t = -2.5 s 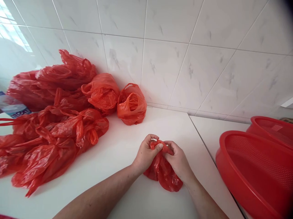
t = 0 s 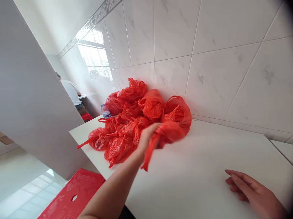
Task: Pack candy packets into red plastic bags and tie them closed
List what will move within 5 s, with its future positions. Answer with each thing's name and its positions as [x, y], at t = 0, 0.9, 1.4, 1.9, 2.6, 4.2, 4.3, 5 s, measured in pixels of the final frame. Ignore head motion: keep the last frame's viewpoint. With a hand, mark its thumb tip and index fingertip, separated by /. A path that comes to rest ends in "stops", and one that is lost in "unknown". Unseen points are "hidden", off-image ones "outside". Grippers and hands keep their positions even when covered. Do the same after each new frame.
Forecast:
red plastic bag: [166, 134] [147, 130] stops
red plastic bag: hidden hidden hidden [180, 101] hidden [234, 179] [239, 164] [232, 167]
left hand: [163, 128]/[165, 130] [150, 117]/[149, 111] unknown
right hand: [232, 175]/[227, 174] [229, 175]/[223, 172] [233, 173]/[224, 170] [234, 172]/[224, 170] [254, 168]/[246, 164] [251, 170]/[247, 172] [264, 172]/[267, 176] [277, 173]/[272, 172]

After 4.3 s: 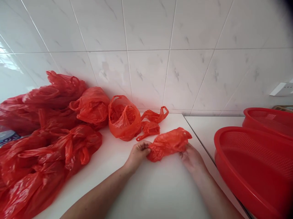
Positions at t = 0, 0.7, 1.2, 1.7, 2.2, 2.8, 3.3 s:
red plastic bag: [168, 144] [163, 149] [159, 144] [162, 157] [167, 151] [162, 153] [158, 153]
left hand: [153, 149]/[152, 146] [148, 143]/[149, 144] [152, 146]/[151, 142] [161, 158]/[159, 155] [143, 140]/[141, 144] [138, 137]/[144, 141] [139, 138]/[148, 140]
right hand: [180, 142]/[182, 144] [183, 142]/[182, 141] [176, 148]/[180, 149] [171, 151]/[167, 146] [188, 140]/[189, 146] [191, 144]/[189, 141] [173, 149]/[172, 148]

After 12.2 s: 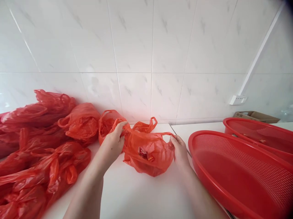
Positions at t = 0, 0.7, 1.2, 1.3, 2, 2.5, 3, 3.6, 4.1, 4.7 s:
red plastic bag: [147, 152] [140, 142] [146, 145] [145, 149] [150, 148] [150, 156] [156, 154] [156, 159] [146, 162] [39, 140]
bunch of candy packets: [146, 154] [137, 157] hidden hidden hidden hidden hidden hidden hidden hidden
left hand: [126, 138]/[127, 124] [122, 112]/[115, 104] [133, 130]/[135, 131] [136, 132]/[137, 133] [140, 135]/[139, 138] [143, 137]/[141, 140] [144, 150]/[141, 153] [159, 153]/[159, 141] [138, 158]/[146, 153] [50, 138]/[42, 125]
right hand: [171, 135]/[172, 142] [179, 113]/[178, 115] [145, 131]/[140, 123] [138, 138]/[136, 132] [154, 128]/[145, 136] [151, 135]/[148, 134] [159, 133]/[156, 131] [163, 136]/[162, 137] [166, 138]/[166, 137] [162, 140]/[161, 139]

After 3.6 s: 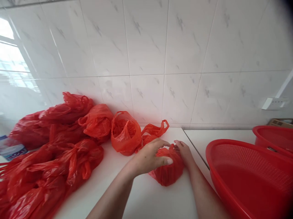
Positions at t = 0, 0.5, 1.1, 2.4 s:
red plastic bag: [167, 167] [156, 169] [62, 136] [75, 150]
red plastic bag: [149, 140] [149, 140] [149, 140] [160, 147]
left hand: [172, 162]/[171, 149] [148, 164]/[157, 159] [71, 135]/[66, 124] [141, 149]/[145, 143]

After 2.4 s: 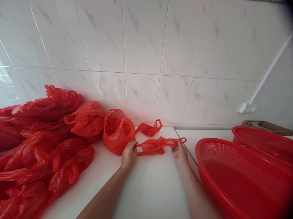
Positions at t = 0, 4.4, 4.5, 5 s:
red plastic bag: [156, 146] [156, 151] [155, 155] [155, 159]
left hand: [135, 148]/[139, 142] [142, 147]/[141, 142] [149, 155]/[153, 153] [144, 158]/[150, 156]

